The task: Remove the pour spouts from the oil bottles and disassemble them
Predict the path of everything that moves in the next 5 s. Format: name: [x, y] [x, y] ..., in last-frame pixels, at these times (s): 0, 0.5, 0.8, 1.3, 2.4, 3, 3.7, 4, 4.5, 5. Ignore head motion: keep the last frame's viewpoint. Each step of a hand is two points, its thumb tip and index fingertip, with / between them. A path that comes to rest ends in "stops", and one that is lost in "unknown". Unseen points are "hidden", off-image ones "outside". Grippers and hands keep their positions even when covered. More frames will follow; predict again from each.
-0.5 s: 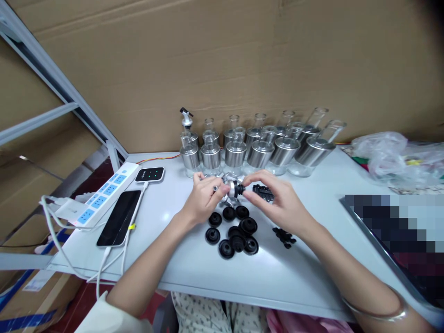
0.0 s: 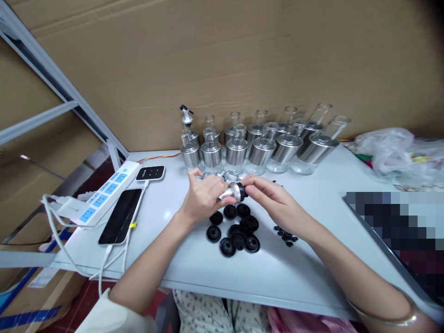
silver spout body: [232, 191] [228, 192] [227, 192] [229, 190] [233, 194] [233, 192] [235, 192] [234, 191] [206, 176] [218, 178]
black ribbed stopper: [241, 191] [239, 192] [238, 192] [242, 189] [243, 193] [243, 192] [244, 192] [244, 191] [252, 178] [249, 179]
left hand: [237, 200]/[223, 195] [233, 203]/[218, 191] [231, 201]/[217, 192] [233, 198]/[222, 192] [239, 200]/[224, 195] [237, 198]/[223, 194] [240, 198]/[224, 196] [238, 197]/[225, 194] [215, 173]/[210, 179] [219, 184]/[222, 175]
right hand: [244, 187]/[241, 196] [242, 192]/[240, 193] [243, 198]/[244, 191] [243, 196]/[239, 183] [243, 193]/[238, 188] [246, 192]/[238, 187] [243, 197]/[239, 188] [244, 197]/[241, 188] [255, 185]/[256, 176] [249, 186]/[247, 176]

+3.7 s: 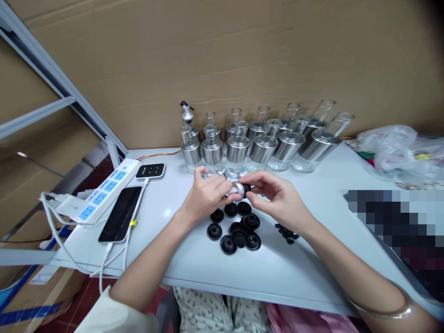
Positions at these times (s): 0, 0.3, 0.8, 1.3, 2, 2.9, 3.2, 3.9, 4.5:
silver spout body: [237, 190] [236, 189] [208, 174] [219, 175] hidden hidden hidden hidden hidden
black ribbed stopper: [246, 190] [246, 189] [255, 175] [251, 177] [240, 207] hidden hidden hidden hidden
left hand: [242, 196]/[226, 193] [240, 194]/[226, 192] [216, 170]/[211, 176] [220, 181]/[223, 172] [228, 187]/[231, 174] stops
right hand: [245, 195]/[241, 185] [246, 195]/[243, 186] [257, 183]/[258, 173] [251, 183]/[249, 173] [235, 209]/[227, 211] [235, 208]/[222, 210] [236, 207]/[221, 210] [240, 253]/[232, 234] [237, 225]/[234, 225]

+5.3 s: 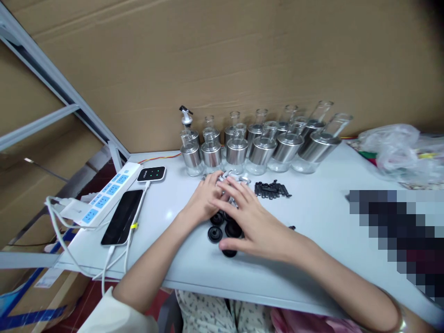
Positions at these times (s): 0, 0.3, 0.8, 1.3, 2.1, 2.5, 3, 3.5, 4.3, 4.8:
glass oil bottle with steel sleeve: [189, 140] [189, 140] [189, 140] [189, 140] [201, 152] [214, 164] [230, 182] [227, 207] [236, 197] [164, 150]
silver pour spout with black stopper: [186, 117] [186, 117] [186, 117] [186, 117] [204, 125] [238, 140] [266, 141] [258, 140] [267, 130] [335, 97]
left hand: [229, 194]/[232, 181] [228, 194]/[232, 179] [228, 188]/[229, 174] [225, 183]/[222, 169] [205, 167]/[178, 146] [217, 179]/[200, 154] [230, 208]/[227, 181] [192, 236]/[233, 232] [213, 233]/[252, 215] [180, 173]/[185, 157]
right hand: [218, 239]/[210, 201] [216, 227]/[205, 201] [221, 220]/[219, 172] [187, 104]/[188, 102] unknown

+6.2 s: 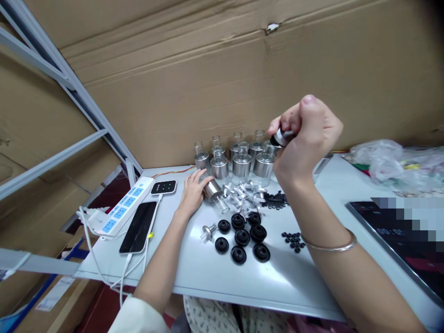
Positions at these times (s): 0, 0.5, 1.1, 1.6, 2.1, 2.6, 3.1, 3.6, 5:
glass oil bottle with steel sleeve: [212, 191] [202, 175] [204, 169] stops
silver pour spout with black stopper: [281, 138] [302, 130] [302, 129] [296, 145] [266, 200] [269, 196] [269, 190] [276, 194] [231, 198]
silver spout body: [209, 232] [209, 232] [209, 232] [212, 214] [210, 210] [219, 197] hidden hidden hidden
left hand: [198, 191]/[212, 178] [205, 187]/[202, 176] [202, 184]/[200, 179] [208, 211]/[212, 208] [213, 218]/[214, 211] [231, 210]/[225, 189] [224, 197]/[220, 185] [249, 205]/[244, 198] [236, 199]/[233, 193]
right hand: [307, 97]/[297, 135] [339, 86]/[324, 126] [334, 85]/[321, 123] [273, 118]/[285, 144] [266, 207]/[265, 210] [260, 196]/[260, 188] [256, 185]/[253, 185] [280, 175]/[274, 190] [268, 182]/[265, 192]

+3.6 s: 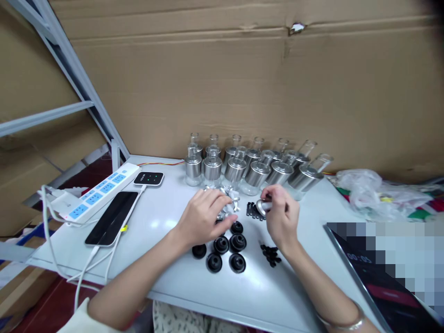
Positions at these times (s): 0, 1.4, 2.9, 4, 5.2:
silver pour spout with black stopper: [264, 206] [217, 203] [231, 218] [239, 215] [238, 218]
left hand: [235, 214]/[230, 205] [223, 204]/[220, 198] [245, 232]/[232, 209] [238, 221]/[238, 209] [245, 226]/[239, 222]
right hand: [272, 188]/[262, 202] [258, 192]/[253, 202] [251, 217]/[252, 218] [252, 206]/[261, 223] [252, 202]/[255, 220]

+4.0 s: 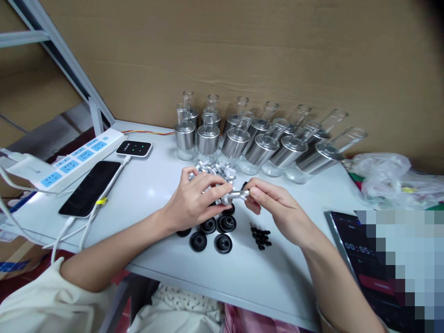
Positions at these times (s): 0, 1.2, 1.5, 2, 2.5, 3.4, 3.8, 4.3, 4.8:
silver pour spout with black stopper: [230, 196] [229, 200] [228, 197] [236, 203] [233, 197] [234, 195] [233, 208] [251, 211] [251, 211]
left hand: [228, 202]/[231, 190] [235, 211]/[229, 203] [233, 200]/[230, 204] [229, 201]/[230, 201] [230, 205]/[235, 192] [230, 200]/[233, 189] [235, 216]/[233, 197] [227, 202]/[231, 199] [225, 200]/[231, 198]
right hand: [248, 188]/[255, 207] [248, 183]/[249, 204] [247, 185]/[241, 196] [252, 184]/[247, 198] [251, 182]/[256, 205] [250, 183]/[254, 207] [247, 184]/[249, 201] [255, 185]/[251, 182] [270, 219]/[273, 226]

